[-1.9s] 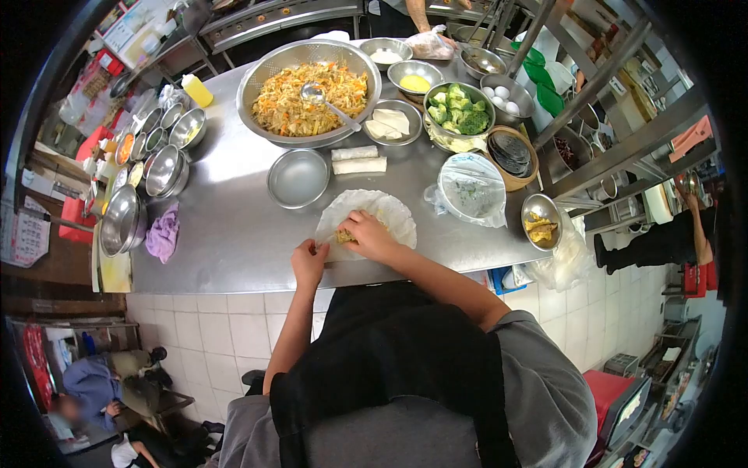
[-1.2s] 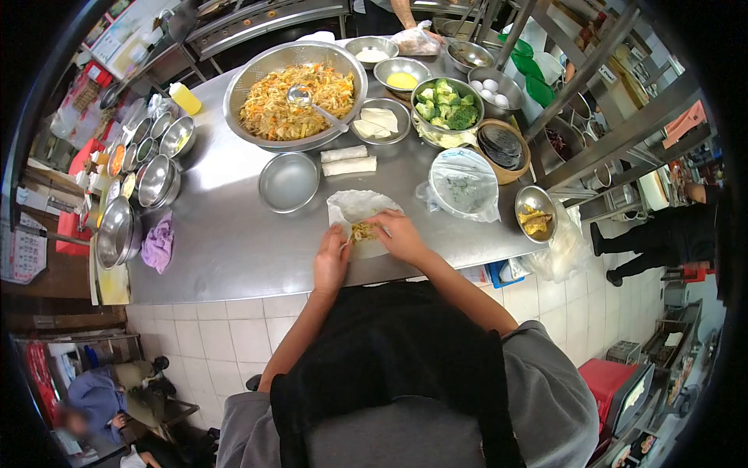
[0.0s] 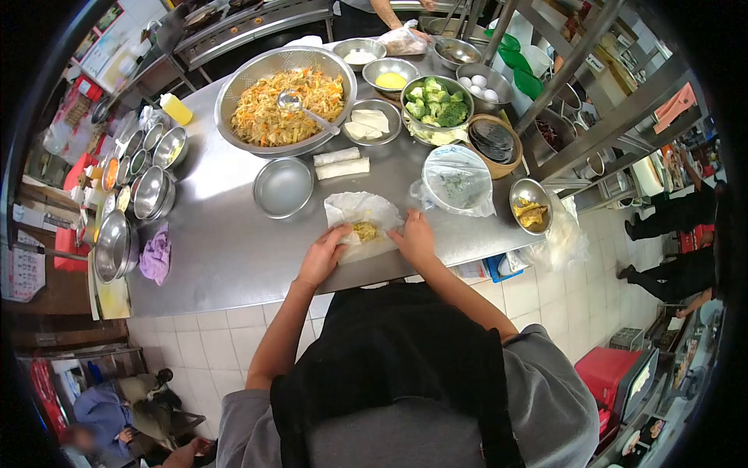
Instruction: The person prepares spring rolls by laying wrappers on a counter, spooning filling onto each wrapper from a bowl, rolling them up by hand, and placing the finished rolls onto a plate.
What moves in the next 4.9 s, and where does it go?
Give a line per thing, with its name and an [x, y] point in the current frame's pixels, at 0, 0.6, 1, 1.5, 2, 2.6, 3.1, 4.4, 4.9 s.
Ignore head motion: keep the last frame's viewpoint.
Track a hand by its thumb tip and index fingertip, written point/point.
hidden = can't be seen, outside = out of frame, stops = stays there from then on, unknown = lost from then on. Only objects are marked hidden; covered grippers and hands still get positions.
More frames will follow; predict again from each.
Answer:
right hand: [391, 232]/[408, 213] [391, 228]/[403, 209] [391, 222]/[396, 217] [362, 228]/[362, 213] [360, 232]/[356, 217] [358, 239]/[355, 228] [374, 265]/[366, 252] [370, 256]/[360, 233] [367, 251]/[354, 232]

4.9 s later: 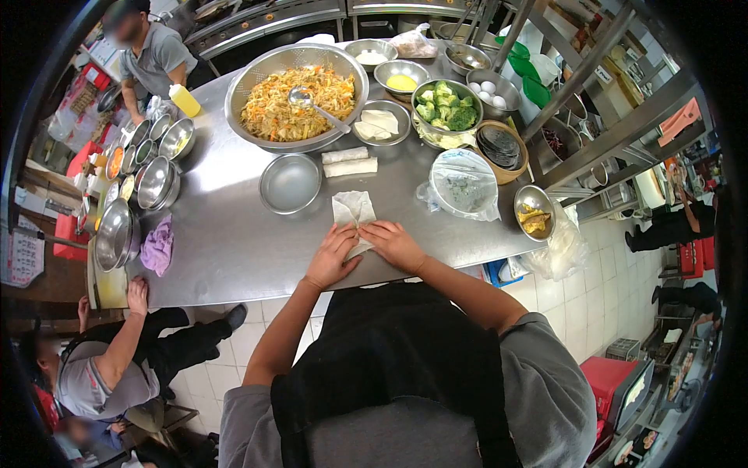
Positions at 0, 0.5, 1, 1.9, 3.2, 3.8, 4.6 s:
left hand: [356, 257]/[358, 240] [351, 253]/[351, 226] [350, 242]/[352, 229] [347, 231]/[357, 223] [346, 230]/[358, 222] [347, 222]/[353, 218] [354, 241]/[355, 222]
right hand: [372, 251]/[360, 231] [368, 248]/[360, 231] [368, 238]/[365, 229] [365, 222]/[368, 216] [370, 243]/[362, 228] [365, 241]/[356, 222] [365, 237]/[361, 221]

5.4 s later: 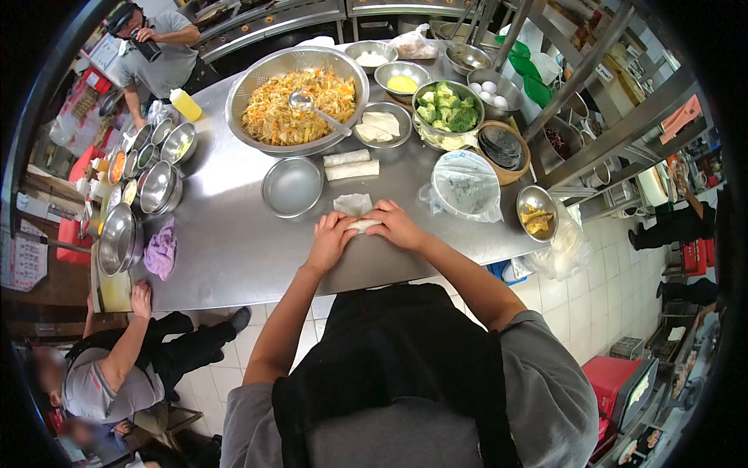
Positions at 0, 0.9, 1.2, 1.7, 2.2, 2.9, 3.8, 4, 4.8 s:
right hand: [368, 233]/[364, 219] [366, 232]/[362, 212] [367, 232]/[362, 212] [367, 231]/[363, 211] [369, 240]/[364, 221] [315, 194]/[306, 197] [359, 202]/[342, 205] [368, 206]/[354, 212] [378, 206]/[356, 213]

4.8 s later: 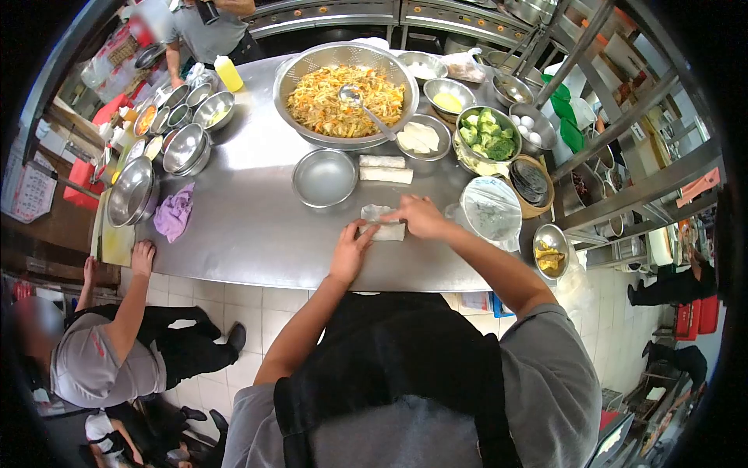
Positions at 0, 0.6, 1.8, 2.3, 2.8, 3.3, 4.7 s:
spring roll (wrapper with vegetable filling): [383, 227] [383, 227] [382, 225] [384, 223] [383, 220] [385, 218] [386, 212]
left hand: [370, 244]/[378, 226] [370, 244]/[378, 226] [376, 235]/[378, 218] [379, 229]/[381, 217] [379, 222]/[386, 213] [378, 221]/[386, 211] [378, 223]/[383, 203]
right hand: [405, 214]/[383, 217] [413, 213]/[388, 212] [393, 241]/[390, 222] [393, 233]/[389, 220] [398, 229]/[392, 214] [396, 223]/[394, 207] [395, 221]/[393, 203]

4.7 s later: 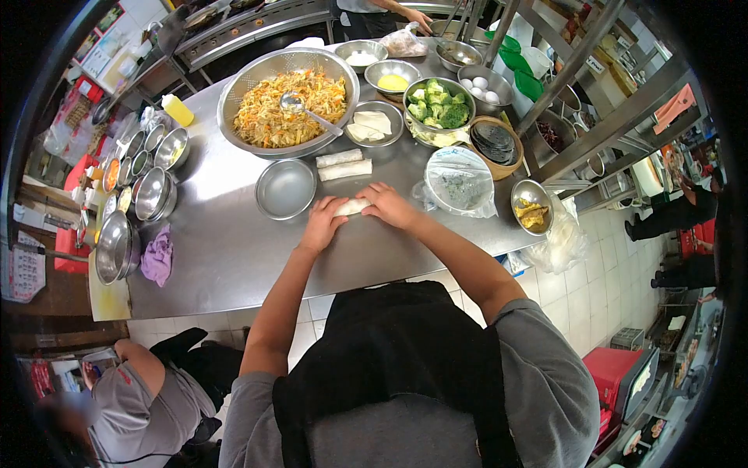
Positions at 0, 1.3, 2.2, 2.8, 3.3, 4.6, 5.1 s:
spring roll (wrapper with vegetable filling): [353, 207] [350, 216] [335, 161] stops
left hand: [346, 220]/[347, 199] [317, 230]/[314, 223] [278, 277]/[273, 267] [337, 247]/[336, 237] [430, 245]/[437, 236] [424, 239]/[431, 232] [433, 243]/[442, 236]
right hand: [363, 214]/[357, 197] [356, 229]/[348, 208] [337, 171]/[330, 150] [411, 205]/[412, 190] [532, 256]/[536, 246] [571, 247]/[579, 242] [574, 242]/[578, 241]

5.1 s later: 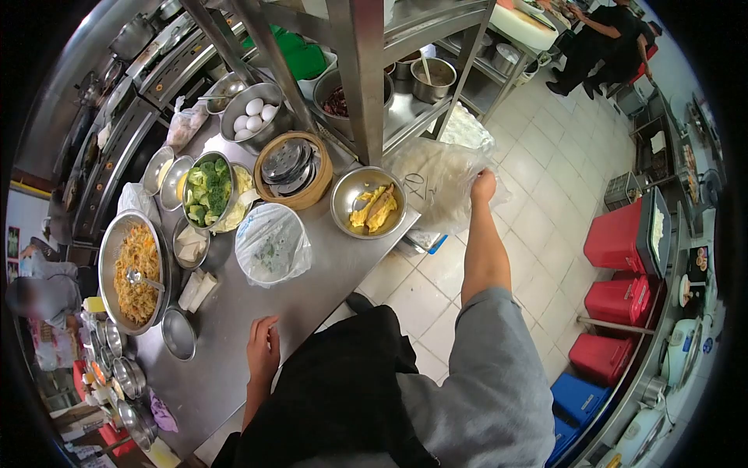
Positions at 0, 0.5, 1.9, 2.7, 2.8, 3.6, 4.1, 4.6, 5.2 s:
round white spring roll wrapper: hidden [471, 187] [212, 358] [236, 354] [237, 353] [227, 344] stops
left hand: [274, 329]/[276, 319] [276, 324]/[279, 314] [215, 392]/[218, 385] [237, 385]/[233, 382] [250, 392]/[242, 383] [223, 368]/[215, 364] [225, 370]/[216, 364] [232, 368]/[229, 357] [223, 377]/[214, 362]
right hand: [477, 172]/[482, 167] [497, 149]/[497, 150] [248, 381]/[237, 383] [274, 355]/[257, 345] [288, 366]/[271, 359] [249, 337]/[248, 329] [256, 341]/[250, 339] [250, 363]/[232, 353] [261, 344]/[245, 326]

